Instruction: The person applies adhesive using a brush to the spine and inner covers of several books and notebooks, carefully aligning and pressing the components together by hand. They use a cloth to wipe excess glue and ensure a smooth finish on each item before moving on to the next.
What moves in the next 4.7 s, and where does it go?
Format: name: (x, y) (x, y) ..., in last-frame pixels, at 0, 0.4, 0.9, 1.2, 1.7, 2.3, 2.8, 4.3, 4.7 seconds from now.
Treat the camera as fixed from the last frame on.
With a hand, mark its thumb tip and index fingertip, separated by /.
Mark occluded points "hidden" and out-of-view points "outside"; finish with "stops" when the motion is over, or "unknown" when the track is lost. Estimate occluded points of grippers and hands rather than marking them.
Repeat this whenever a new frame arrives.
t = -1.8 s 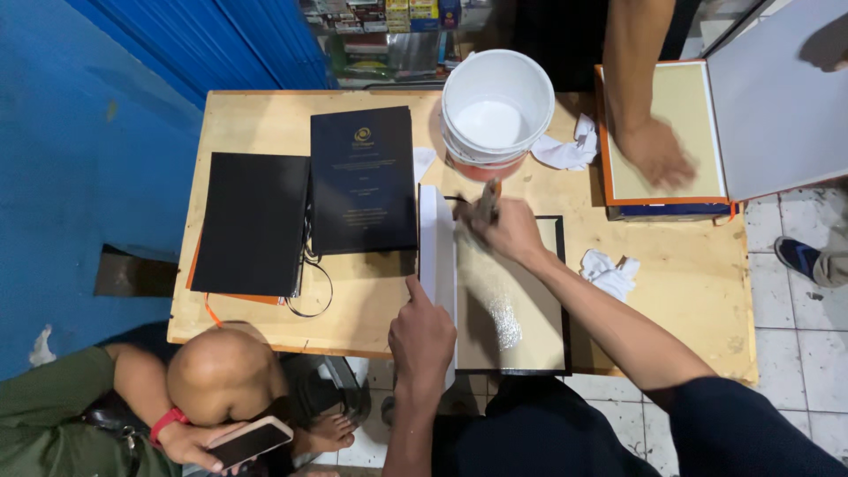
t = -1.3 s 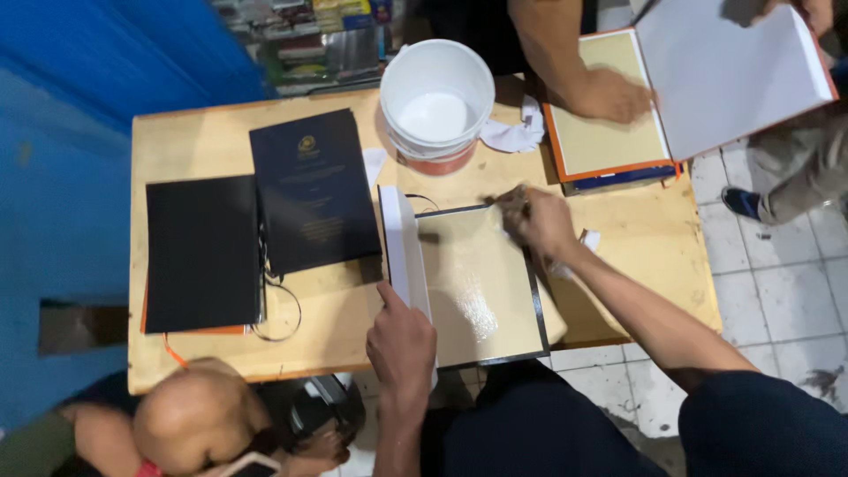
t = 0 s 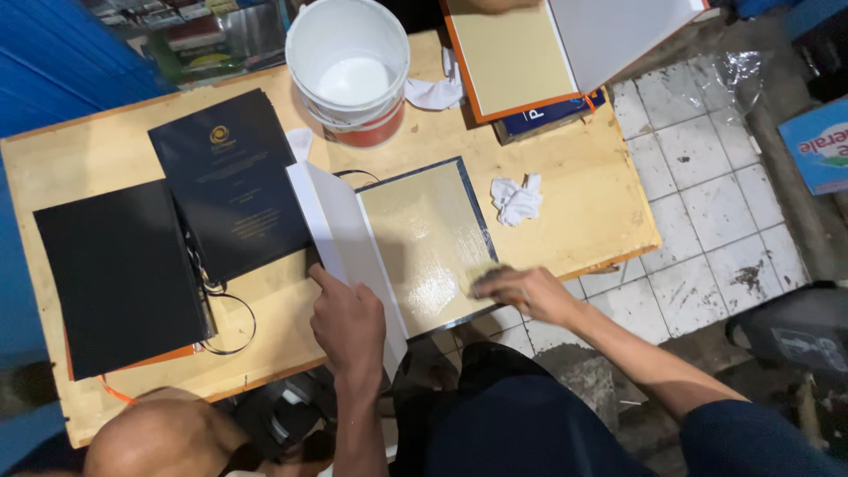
wooden-handled glue brush: (490, 284) (453, 199) (450, 309) (458, 339) (453, 349) (408, 319) (420, 361) (328, 62) (312, 63)
left hand: (359, 285)/(316, 267) (358, 291)/(317, 269) (358, 290)/(327, 273) (357, 286)/(325, 269) (364, 286)/(327, 266) (367, 285)/(329, 266) (365, 285)/(323, 261) (365, 300)/(325, 283) (363, 296)/(330, 277)
right hand: (500, 289)/(477, 292) (464, 190)/(446, 180) (477, 295)/(452, 287) (482, 340)/(449, 332) (473, 333)/(443, 333) (431, 309)/(401, 303) (434, 342)/(408, 333) (321, 67)/(336, 62) (487, 248)/(491, 240)

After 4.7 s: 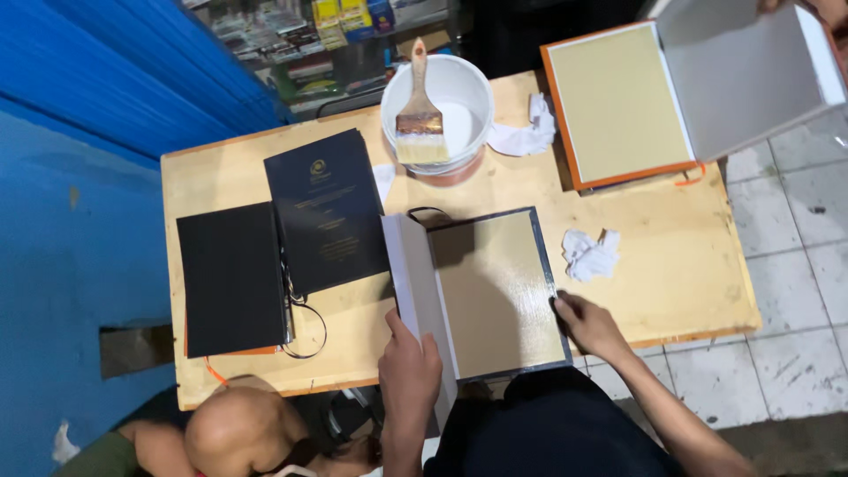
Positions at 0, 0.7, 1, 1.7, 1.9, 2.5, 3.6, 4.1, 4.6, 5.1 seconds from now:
dark hardcover book with white pages: (474, 302) (442, 303) (444, 307) (439, 304) (434, 299) (456, 324) (476, 277) (503, 280) (484, 280) (458, 287)
left hand: (427, 333)/(399, 310) (449, 307)/(422, 279) (449, 308)/(444, 299) (459, 336)/(422, 301) (458, 333)/(419, 307) (440, 358)/(436, 318) (473, 278)/(466, 256) (493, 289)/(464, 269) (438, 297)/(420, 275) (413, 305)/(393, 280)
right hand: (558, 294)/(564, 284) (454, 331)/(466, 329) (453, 332)/(467, 333) (434, 213)/(412, 216) (408, 177)/(398, 226) (465, 281)/(448, 221) (503, 335)/(509, 289) (532, 351)/(593, 292) (555, 316)/(570, 284) (526, 322)/(534, 295)

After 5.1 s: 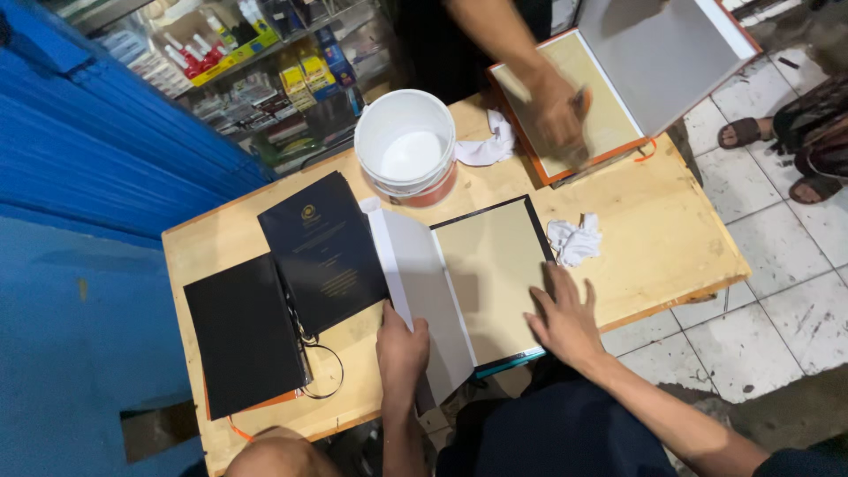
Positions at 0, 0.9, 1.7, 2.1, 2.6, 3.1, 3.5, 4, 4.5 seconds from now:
dark hardcover book with white pages: (457, 294) (460, 287) (467, 288) stops
right hand: (529, 317)/(532, 289) (502, 331)/(496, 291) (503, 330)/(496, 291) (506, 338)/(501, 296) (518, 337)/(501, 291) (512, 333)/(498, 291) stops

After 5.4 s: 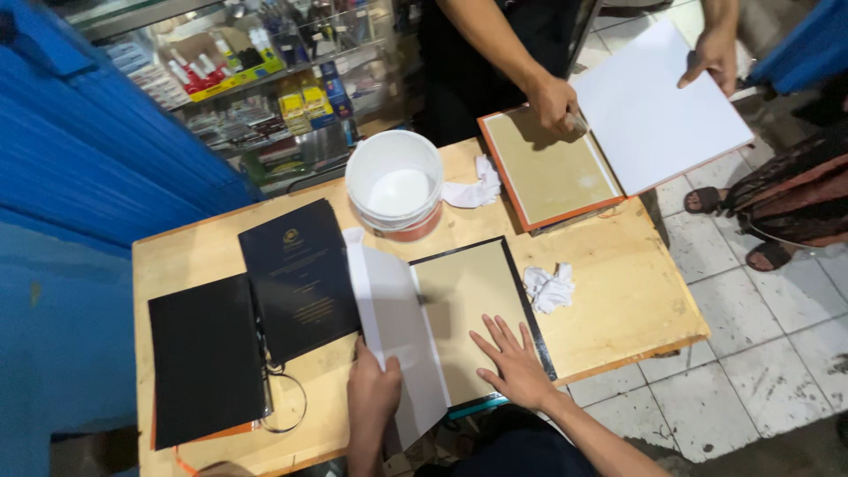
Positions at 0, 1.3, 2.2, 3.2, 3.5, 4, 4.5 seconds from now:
wooden-handled glue brush: (572, 122) (572, 122) (572, 122) (414, 187) (398, 138) (391, 192) (391, 152)
right hand: (478, 371)/(472, 330) (481, 375)/(474, 331) (481, 373)/(471, 329) (414, 196)/(397, 187) (388, 150)/(368, 137) (385, 191)/(379, 186) (373, 141)/(374, 137)

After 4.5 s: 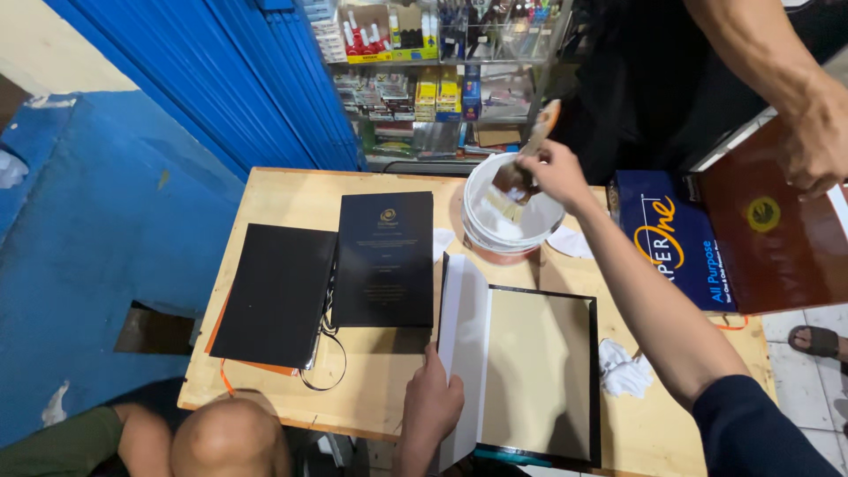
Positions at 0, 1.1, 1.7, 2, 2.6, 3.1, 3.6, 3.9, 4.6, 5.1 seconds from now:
dark hardcover book with white pages: (517, 368) (501, 381) (481, 368) (479, 372) (479, 366) (479, 374) (512, 389) (519, 383) (532, 384) (529, 383)
wooden-handled glue brush: (521, 172) (583, 314) (532, 373) (536, 298) (520, 268) (527, 472) (537, 374) (524, 426) (535, 433) (517, 318)
left hand: (452, 377)/(434, 341) (419, 373)/(410, 349) (394, 373)/(390, 357) (396, 374)/(390, 358) (397, 373)/(391, 356) (400, 371)/(392, 351) (452, 392)/(427, 356) (460, 391)/(429, 358) (466, 388)/(434, 358) (470, 392)/(439, 365)
right hand: (521, 160)/(520, 156) (620, 324)/(608, 307) (531, 381)/(536, 363) (522, 302)/(526, 297) (503, 278)/(519, 270) outside/(525, 462) (541, 393)/(535, 384) (535, 448)/(526, 442) (570, 436)/(537, 438) (532, 331)/(526, 323)

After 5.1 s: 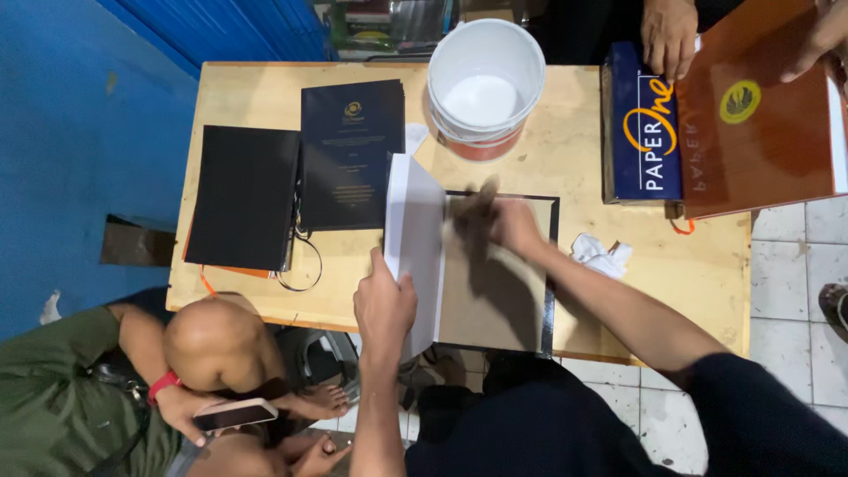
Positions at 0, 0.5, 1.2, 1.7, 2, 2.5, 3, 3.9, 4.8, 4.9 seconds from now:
dark hardcover book with white pages: (466, 268) (466, 269) (467, 269) (465, 274) (464, 280) (473, 284) (472, 285) (471, 285) (478, 278) (475, 273)
wooden-handled glue brush: (477, 215) (518, 196) (584, 177) (540, 286) (537, 362) (552, 261) (551, 286) (472, 334) (501, 340) (578, 350)
left hand: (406, 276)/(378, 252) (405, 276)/(377, 254) (406, 279)/(374, 252) (408, 279)/(378, 252) (401, 277)/(376, 245) (414, 283)/(390, 245) (415, 286)/(396, 251) (415, 281)/(398, 254) (414, 282)/(394, 248) (415, 285)/(401, 257)
right hand: (481, 223)/(476, 215) (525, 201)/(516, 195) (593, 179)/(583, 166) (546, 298)/(531, 286) (537, 370)/(520, 359) (556, 265)/(545, 249) (558, 289)/(554, 273) (485, 336)/(464, 317) (492, 349)/(500, 332) (567, 352)/(577, 349)

